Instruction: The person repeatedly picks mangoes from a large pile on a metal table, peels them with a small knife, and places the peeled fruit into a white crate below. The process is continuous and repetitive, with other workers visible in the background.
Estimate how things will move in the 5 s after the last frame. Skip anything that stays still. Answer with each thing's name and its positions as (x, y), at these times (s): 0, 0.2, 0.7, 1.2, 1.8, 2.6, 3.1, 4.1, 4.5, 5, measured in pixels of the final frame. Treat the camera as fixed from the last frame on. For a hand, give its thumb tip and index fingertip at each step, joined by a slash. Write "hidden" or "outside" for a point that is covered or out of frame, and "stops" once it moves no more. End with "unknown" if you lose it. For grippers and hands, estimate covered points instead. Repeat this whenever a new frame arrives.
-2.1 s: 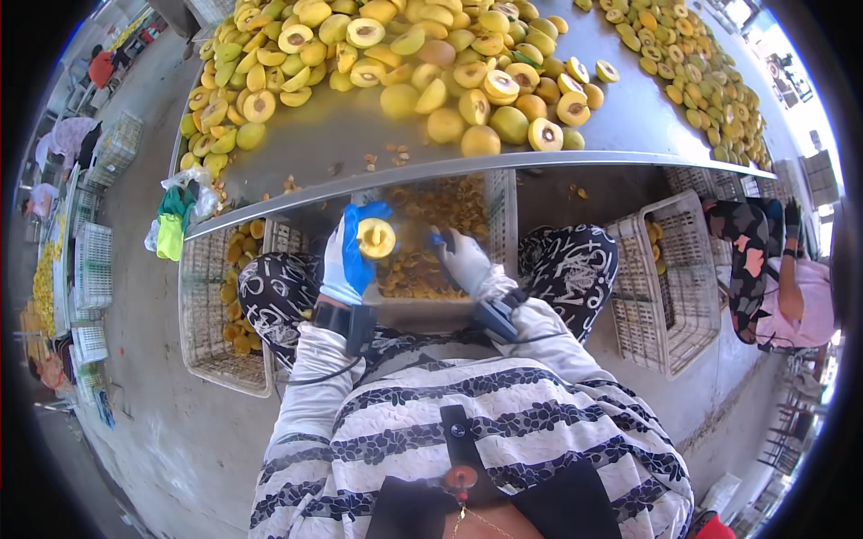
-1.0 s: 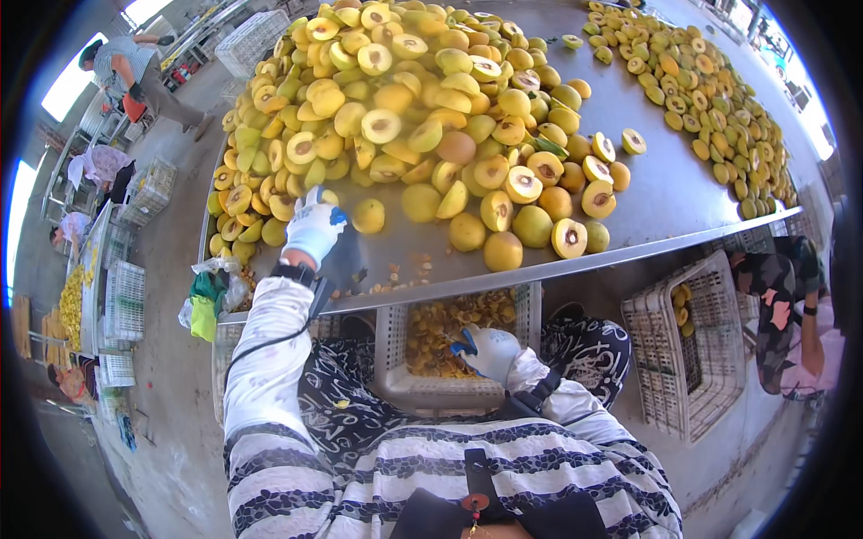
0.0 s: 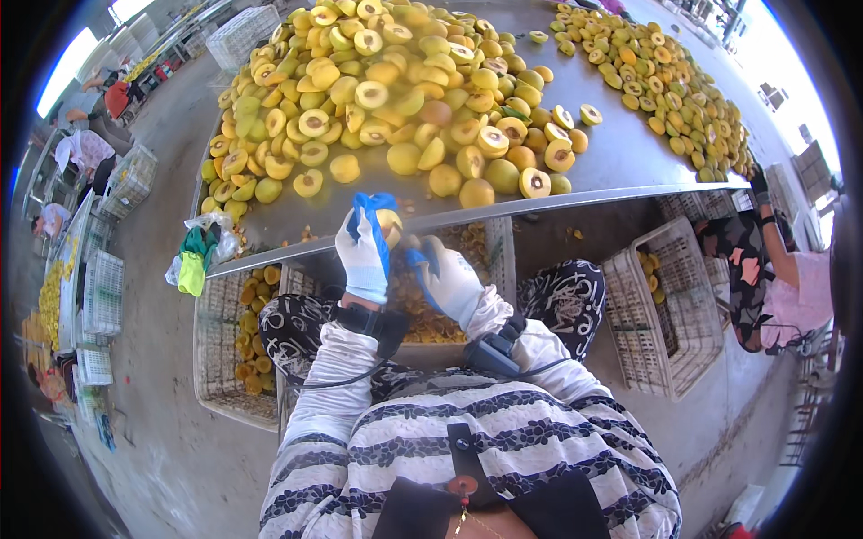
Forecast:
small wooden-handled knife: (411, 245) (410, 249) (413, 260) (447, 284) (435, 282) (450, 256) (463, 263) (419, 270) (412, 284) (419, 307)
yellow fruit half: (387, 224) (392, 226) (394, 242) (307, 259) hidden hidden hidden hidden hidden hidden
yellow fruit half: (307, 183) (307, 183) (307, 183) (307, 183) (329, 191) (431, 258) (446, 264) (390, 267) (397, 268) (408, 286)
left hand: (361, 201)/(382, 202) (375, 210)/(384, 209) (374, 221)/(396, 224) (298, 237)/(302, 233) (331, 195)/(323, 177) (418, 266)/(420, 242) (436, 286)/(434, 272) (370, 240)/(397, 244) (383, 251)/(395, 248) (393, 254)/(415, 268)
right hand: (417, 256)/(419, 246) (409, 270)/(414, 256) (404, 268)/(408, 267) (438, 277)/(431, 288) (426, 284)/(421, 293) (433, 263)/(426, 257) (447, 260)/(441, 265) (426, 287)/(429, 274) (413, 302)/(418, 288) (435, 292)/(415, 317)

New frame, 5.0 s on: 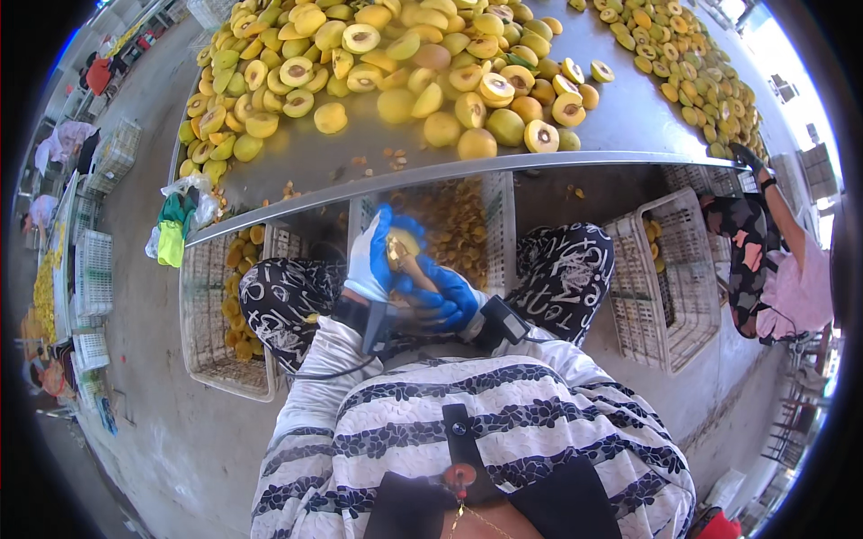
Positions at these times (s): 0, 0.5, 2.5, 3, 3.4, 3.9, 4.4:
small wooden-handled knife: (413, 269) (446, 228) (397, 238) (401, 253) (405, 254) (414, 275) (425, 248)
yellow fruit half: (330, 117) (330, 117) (379, 218) (392, 236) (401, 236) (407, 250) (377, 245)
left hand: (384, 210)/(408, 225) (231, 191)/(220, 180) (371, 210)/(368, 198) (390, 205)/(403, 216) (378, 202)/(403, 218) (399, 223)/(410, 233) (366, 233)/(377, 222)
right hand: (430, 252)/(407, 280) (457, 211)/(435, 218) (392, 252)/(395, 253) (406, 247)/(402, 279) (408, 249)/(402, 280) (422, 260)/(409, 289) (424, 246)/(418, 259)

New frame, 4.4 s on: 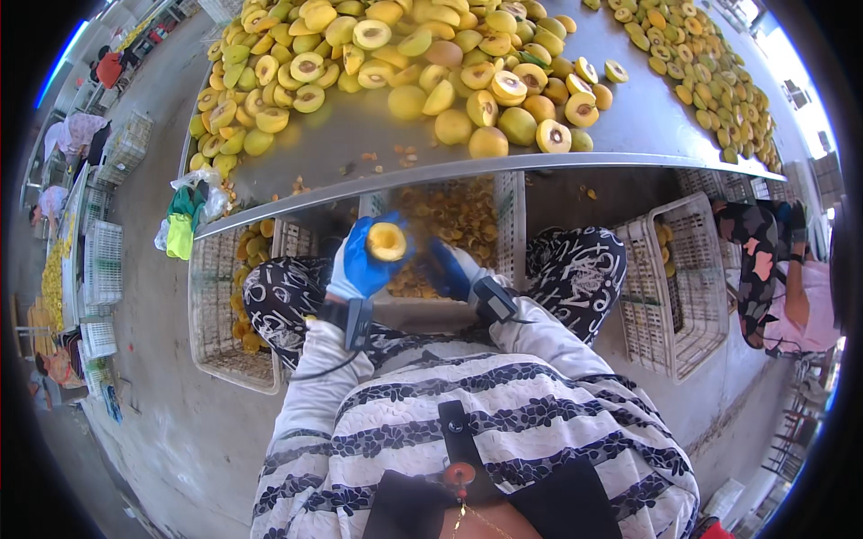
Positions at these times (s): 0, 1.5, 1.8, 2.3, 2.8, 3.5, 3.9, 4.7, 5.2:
small wooden-handled knife: (434, 247) (398, 190) (393, 203) (399, 223) (395, 234) (407, 265) (460, 243) (446, 220) (423, 188)
yellow fruit half: (406, 102) (355, 190) (364, 200) (386, 207) (388, 211) (407, 235) (374, 237) hidden hidden
yellow fruit half: (438, 98) (438, 98) (438, 98) (438, 98) (438, 98) (438, 98) (438, 98) (416, 99) (401, 230)
left hand: (375, 230)/(387, 219) (326, 169)/(346, 147) (357, 185)/(357, 166) (374, 191)/(382, 178) (374, 191)/(387, 189) (398, 209)/(406, 215) (389, 253)/(372, 223) (428, 112)/(419, 88) (398, 211)/(406, 184)
right hand: (434, 245)/(427, 256) (407, 206)/(400, 206) (403, 224)/(407, 201) (402, 239)/(407, 225) (393, 233)/(386, 248) (417, 242)/(398, 282) (454, 227)/(440, 249) (455, 221)/(440, 241) (414, 217)/(414, 184)

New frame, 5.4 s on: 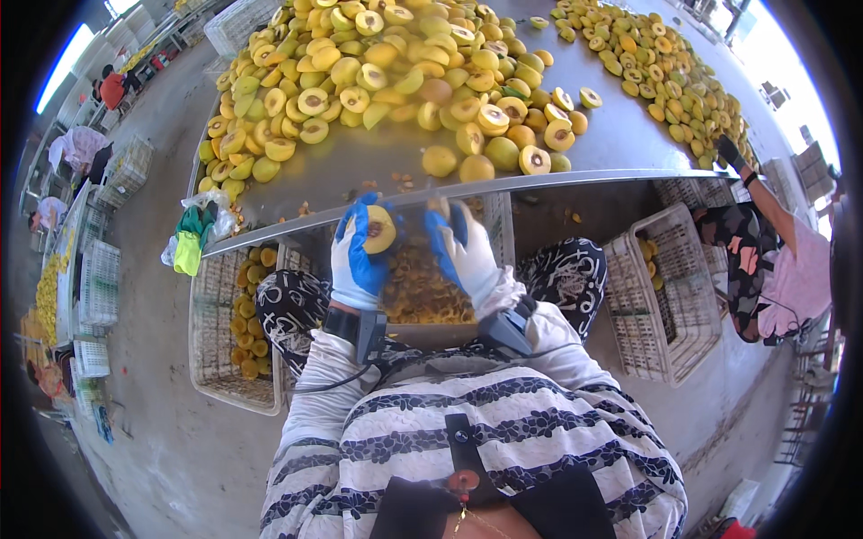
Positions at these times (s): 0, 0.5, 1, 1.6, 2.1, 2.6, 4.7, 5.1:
small wooden-handled knife: (441, 209) (407, 247) (402, 258) (419, 281) (460, 250) (449, 243) (428, 238) (434, 221)
yellow fruit half: (376, 229) (382, 228) (389, 235) (404, 257) hidden hidden hidden hidden
yellow fruit half: (438, 160) (438, 160) (438, 160) (438, 160) (438, 160) (438, 160) (396, 233) (418, 239)
left hand: (361, 214)/(375, 201) (370, 215)/(375, 201) (381, 231)/(374, 214) (379, 228)/(403, 236) (306, 190)/(289, 170) (396, 155)/(383, 135) (384, 214)/(391, 205) (421, 234)/(422, 209)
right hand: (429, 221)/(433, 207) (409, 265)/(410, 251) (402, 268)/(399, 264) (431, 261)/(417, 288) (469, 238)/(450, 245) (457, 236)/(440, 256) (423, 242)/(426, 240) (426, 253)/(424, 203)

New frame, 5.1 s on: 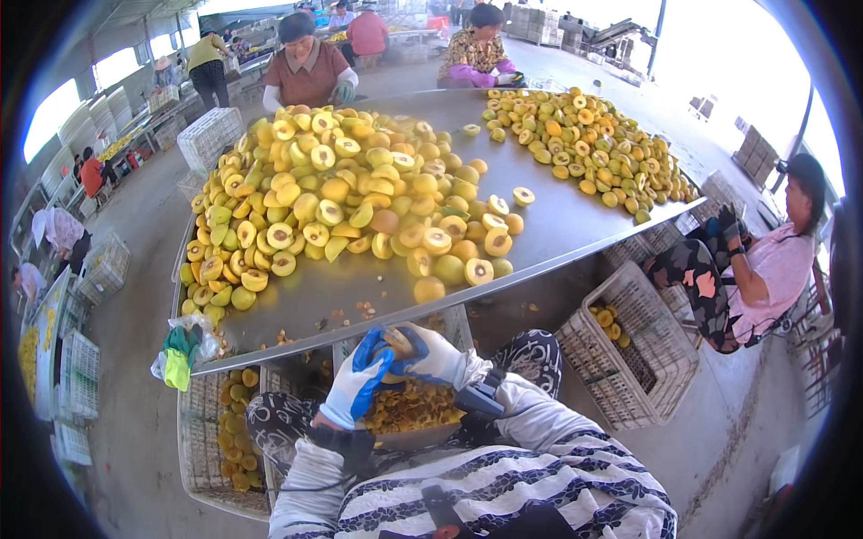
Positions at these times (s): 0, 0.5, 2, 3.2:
small wooden-handled knife: (396, 341) (388, 355) (382, 387) (412, 359)
yellow fruit half: (384, 358) (356, 354) (373, 361) hidden
left hand: (386, 354)/(384, 332) (346, 338)/(353, 332) (362, 347)/(371, 347) (253, 272)/(238, 273)
right hand: (393, 369)/(386, 326) (395, 365)/(393, 358) (388, 367)/(378, 395) (417, 345)/(400, 363)

